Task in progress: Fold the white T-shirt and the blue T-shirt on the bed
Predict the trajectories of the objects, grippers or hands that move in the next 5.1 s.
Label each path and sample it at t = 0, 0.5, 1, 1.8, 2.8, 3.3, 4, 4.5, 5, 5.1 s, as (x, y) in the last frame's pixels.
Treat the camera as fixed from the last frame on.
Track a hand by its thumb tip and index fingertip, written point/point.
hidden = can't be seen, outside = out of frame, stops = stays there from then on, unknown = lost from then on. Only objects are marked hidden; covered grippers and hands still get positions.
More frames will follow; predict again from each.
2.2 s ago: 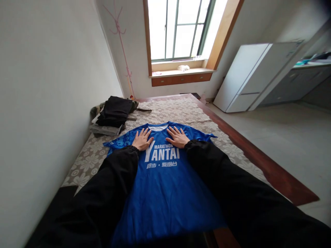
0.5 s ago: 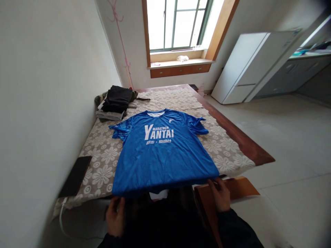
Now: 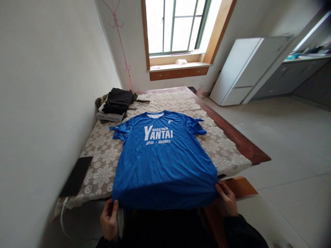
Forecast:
blue Yantai Marathon T-shirt: (160, 153) (160, 153) (161, 146) (161, 141) (159, 143) stops
left hand: (117, 201)/(116, 201) (118, 200)/(113, 204) (167, 157)/(168, 156) (199, 134)/(196, 129) (182, 119)/(180, 115) (179, 122)/(178, 115) (179, 125)/(176, 115) (177, 125)/(178, 118) stops
right hand: (215, 185)/(214, 183) (214, 184)/(214, 184) (208, 130)/(209, 131) (205, 113)/(200, 117) (195, 133)/(188, 127) (196, 134)/(191, 135) (189, 126)/(189, 128) (183, 116)/(184, 116) (185, 117)/(186, 115) (189, 121)/(190, 119)

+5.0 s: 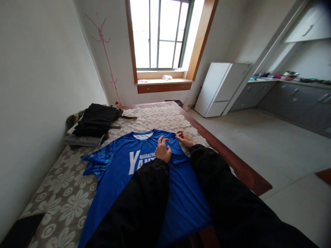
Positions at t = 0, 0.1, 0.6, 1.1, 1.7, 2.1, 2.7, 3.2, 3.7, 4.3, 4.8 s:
blue Yantai Marathon T-shirt: (145, 179) (144, 181) (143, 181) (143, 180) (143, 180) (144, 180) (147, 179) (148, 184) (144, 186) (149, 183) (149, 184)
left hand: (168, 148)/(169, 141) (168, 148)/(169, 141) (177, 153)/(180, 147) (179, 158)/(179, 147) (181, 160)/(176, 146) (181, 160)/(175, 145) (179, 163)/(170, 142) (113, 164)/(112, 158) (89, 171)/(86, 172) (84, 167)/(84, 167) (85, 169)/(81, 169)
right hand: (176, 137)/(177, 135) (181, 143)/(181, 141) (180, 165)/(177, 166) (186, 161)/(182, 159) (184, 161)/(179, 156) (183, 157)/(177, 153) (166, 144)/(165, 139) (163, 148)/(165, 139) (131, 159)/(130, 147) (100, 196)/(90, 190) (98, 192)/(94, 191)

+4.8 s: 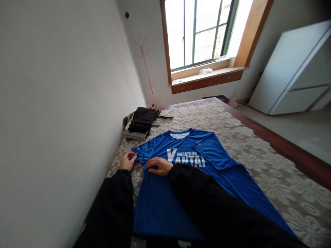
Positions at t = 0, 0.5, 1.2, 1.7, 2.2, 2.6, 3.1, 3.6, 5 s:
left hand: (137, 155)/(135, 154) (166, 163)/(171, 153) (151, 144)/(157, 140) (155, 141)/(157, 139) (150, 162)/(154, 155) (144, 167)/(149, 162) (146, 168)/(149, 162) (143, 167)/(147, 166) (158, 148)/(158, 141)
right hand: (148, 172)/(145, 172) (169, 140)/(165, 137) (153, 163)/(153, 151) (154, 163)/(158, 151) (158, 158)/(158, 148) (155, 161)/(156, 150) (155, 164)/(152, 152) (154, 164)/(157, 149) (153, 167)/(159, 146)

